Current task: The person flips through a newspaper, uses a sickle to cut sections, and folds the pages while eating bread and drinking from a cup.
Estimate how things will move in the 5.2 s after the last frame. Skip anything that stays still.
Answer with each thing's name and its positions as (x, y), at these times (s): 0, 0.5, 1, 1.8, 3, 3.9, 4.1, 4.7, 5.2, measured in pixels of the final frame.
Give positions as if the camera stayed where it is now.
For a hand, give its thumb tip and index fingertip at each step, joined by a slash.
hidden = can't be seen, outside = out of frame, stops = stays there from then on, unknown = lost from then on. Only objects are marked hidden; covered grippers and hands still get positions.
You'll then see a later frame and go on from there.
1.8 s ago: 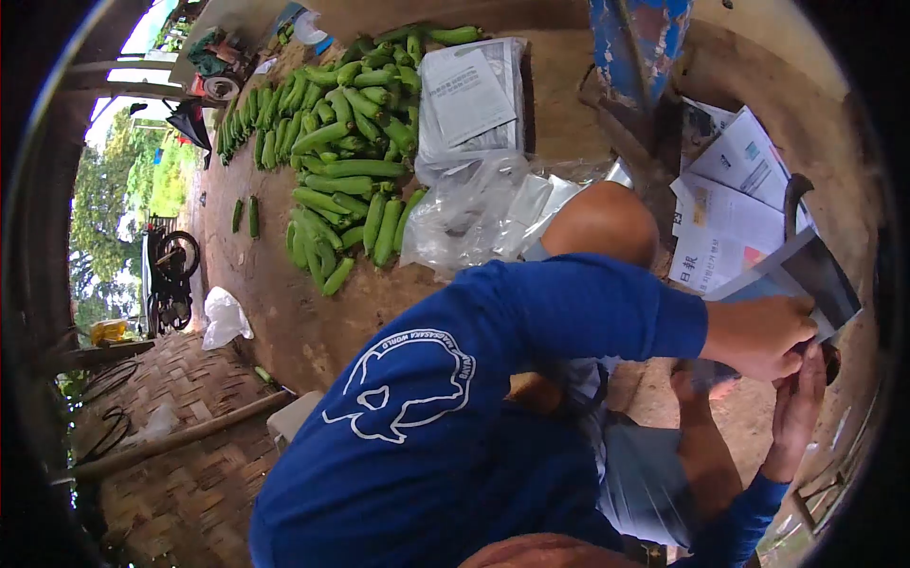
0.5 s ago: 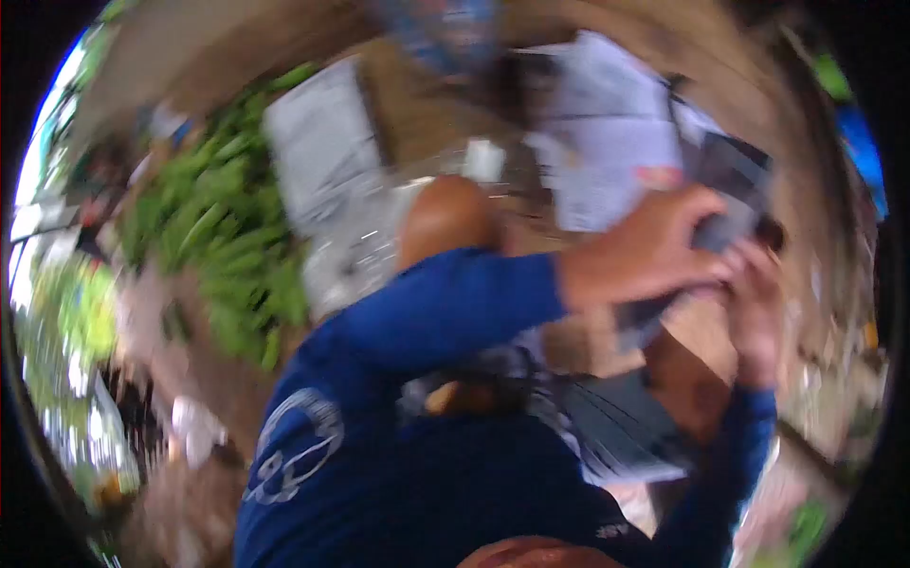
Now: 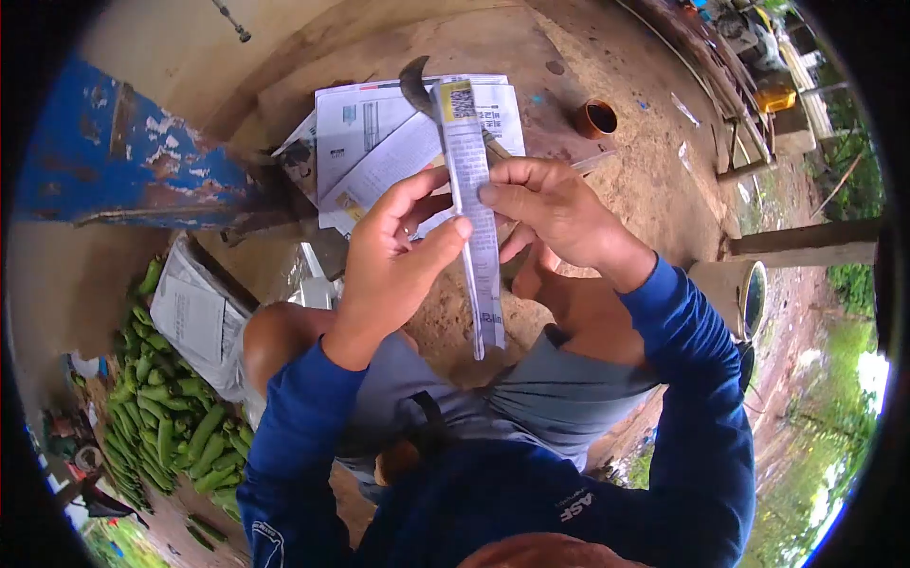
newspaper with blue-bordered advertisement: (471, 213) (453, 165) (448, 152) (414, 181) (288, 374) (318, 363) (318, 361) (298, 376) (276, 403)
left hand: (464, 227)/(450, 171) (348, 191)/(354, 175) (232, 187)/(237, 171) (182, 217)/(184, 205) (168, 402)/(164, 391) (242, 356)/(247, 341) (244, 355)/(247, 341) (214, 392)/(209, 378) (217, 406)/(214, 393)
right hand: (485, 188)/(477, 199) (559, 118)/(544, 124) (617, 102)/(616, 74) (591, 117)/(602, 83) (395, 398)/(355, 371) (373, 377)/(355, 370) (376, 373)/(349, 353) (348, 383)/(306, 351) (333, 502)/(308, 490)

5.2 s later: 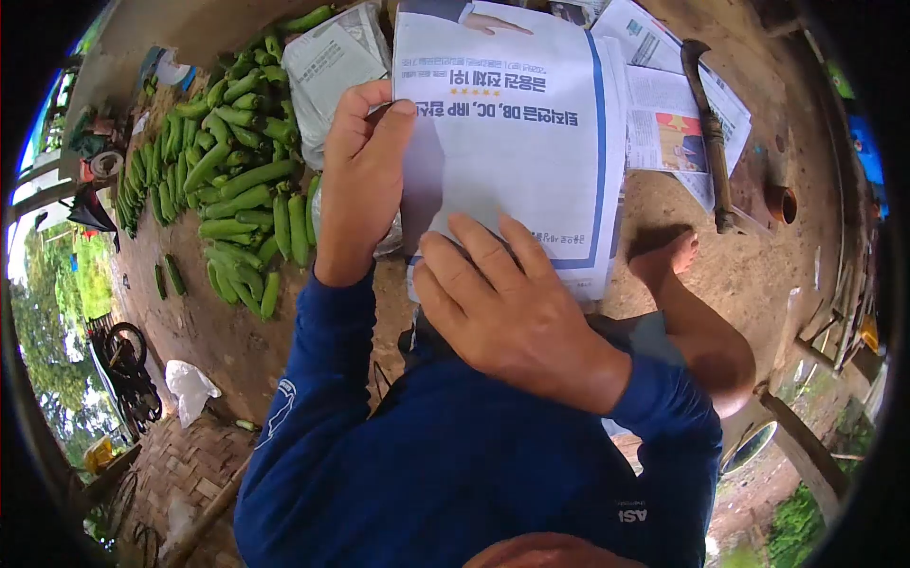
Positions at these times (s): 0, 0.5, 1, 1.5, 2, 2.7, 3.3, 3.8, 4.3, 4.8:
newspaper with blue-bordered advertisement: (509, 149) (492, 159) (483, 163) (525, 86) (572, 86) (541, 144) (542, 150) (537, 151) (536, 145) (582, 137)
left hand: (408, 103)/(411, 92) (399, 109)/(398, 91) (392, 111)/(392, 92) (439, 137)/(443, 70) (529, 204)/(540, 100) (499, 156)/(516, 123) (494, 135)/(507, 121) (489, 129)/(492, 98) (487, 115)/(492, 125) (450, 103)/(457, 118)
right hand: (449, 305)/(440, 270) (454, 321)/(445, 285) (444, 330)/(431, 296) (487, 162)/(503, 132) (513, 205)/(531, 159) (553, 162)/(561, 121) (576, 65)/(578, 17) (577, 41)/(576, 25) (566, 52)/outside (777, 153)/(775, 142)

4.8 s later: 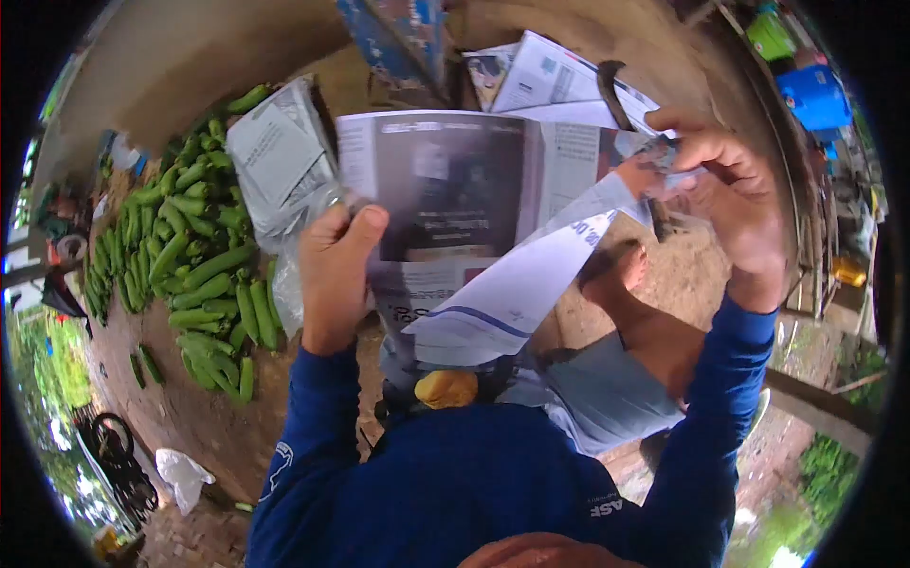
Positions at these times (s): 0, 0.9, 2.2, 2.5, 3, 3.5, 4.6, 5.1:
newspaper with blue-bordered advertisement: (491, 220) (475, 228) (751, 235) (745, 219) (692, 207) (769, 217) (766, 182) (726, 165)
left hand: (376, 204)/(385, 215) (359, 219)/(325, 197) (646, 346)/(573, 41) (660, 94)/(623, 46) (609, 112)/(616, 92) (642, 6)/outside (624, 49)/(646, 32) (679, 132)/(698, 92)
right hand: (681, 179)/(676, 171) (558, 206)/(538, 139) (789, 215)/(796, 182) (788, 188)/(794, 155) unknown

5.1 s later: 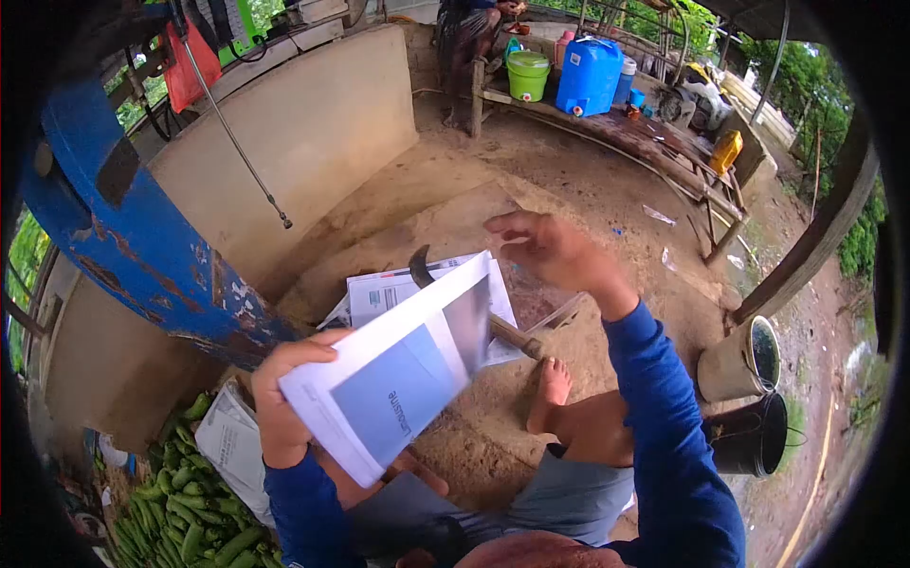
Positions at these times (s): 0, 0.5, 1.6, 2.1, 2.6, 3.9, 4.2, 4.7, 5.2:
newspaper with blue-bordered advertisement: (398, 366) (417, 392) (368, 317) (338, 314) (344, 311) (396, 365) (394, 369) (405, 361) (402, 360)
sickle with wooden handle: (493, 324) (493, 324) (493, 324) (470, 307) (464, 299) (535, 364) (527, 357) stops
left hand: (349, 386)/(339, 357) (392, 361)/(366, 340) (351, 334)/(344, 335) (320, 330)/(310, 341) (331, 330)/(324, 336) (432, 405)/(429, 400) (452, 382)/(435, 358) (439, 366)/(417, 333) (441, 374)/(419, 335)
right hand: (502, 259)/(485, 235) (431, 360)/(418, 349) (444, 260)/(449, 246) (470, 309)/(489, 295) (473, 313)/(473, 296) (556, 367)/(543, 349) (545, 360)/(529, 341) stops

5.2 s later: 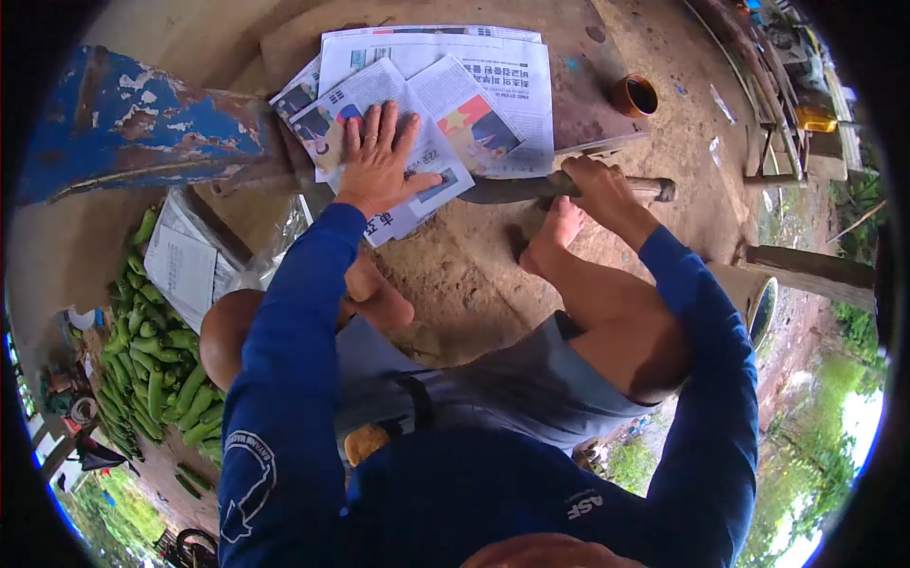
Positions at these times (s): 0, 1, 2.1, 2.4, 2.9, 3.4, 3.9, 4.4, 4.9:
newspaper with blue-bordered advertisement: (381, 149) (403, 151) (405, 152) (408, 153) (415, 156) (407, 154) (401, 153) (407, 142) (420, 134)
sickle with wooden handle: (557, 185) (564, 168) (560, 141) (542, 131) (562, 132) (574, 132) (527, 71) stops
left hand: (434, 177)/(413, 116) (430, 198)/(422, 128) (439, 172)/(431, 117) (440, 175)/(436, 121) (437, 181)/(438, 124) (441, 182)/(442, 125) (431, 189)/(428, 142) (412, 177)/(418, 145) (412, 181)/(408, 156)
right hand: (577, 194)/(572, 174) (576, 179)/(572, 151) (574, 160)/(571, 134) (556, 152)/(555, 127) (578, 154)/(578, 128) (582, 164)/(593, 136) (524, 85)/(536, 64) (442, 168)/(462, 158) (427, 214)/(427, 209)

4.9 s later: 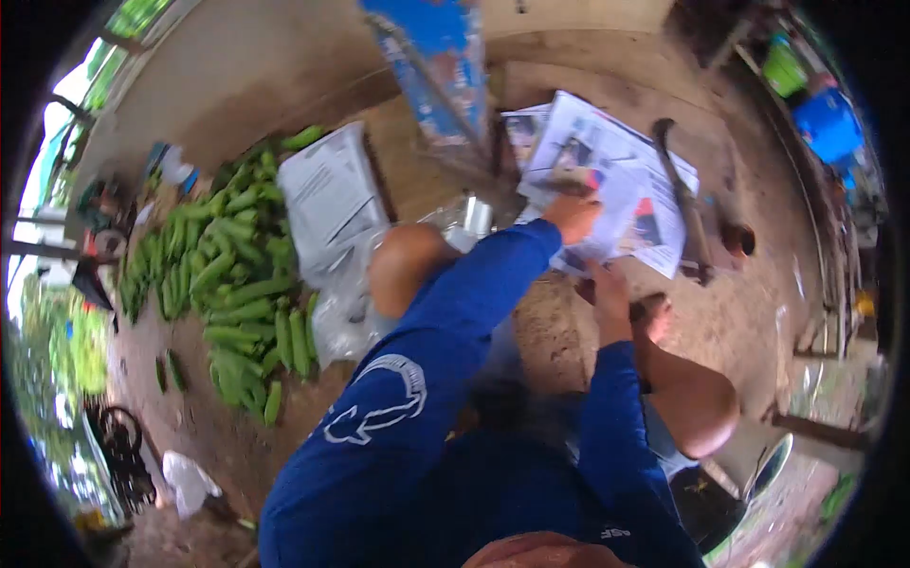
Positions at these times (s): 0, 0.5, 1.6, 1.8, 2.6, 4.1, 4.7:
newspaper with blue-bordered advertisement: (586, 206) (612, 181) (327, 192) stops
left hand: (585, 233)/(591, 213) (606, 223)/(601, 163) (364, 251)/(358, 237) (384, 256)/(384, 247) (617, 314)/(643, 286) (605, 289)/(620, 264) (510, 408)/(531, 387)
right hand: (589, 260)/(588, 257) (625, 176)/(616, 175) (661, 264)/(656, 253) (684, 265)/(683, 252) (762, 274)/(767, 248) (748, 257)/(743, 253) (750, 239)/(739, 235)

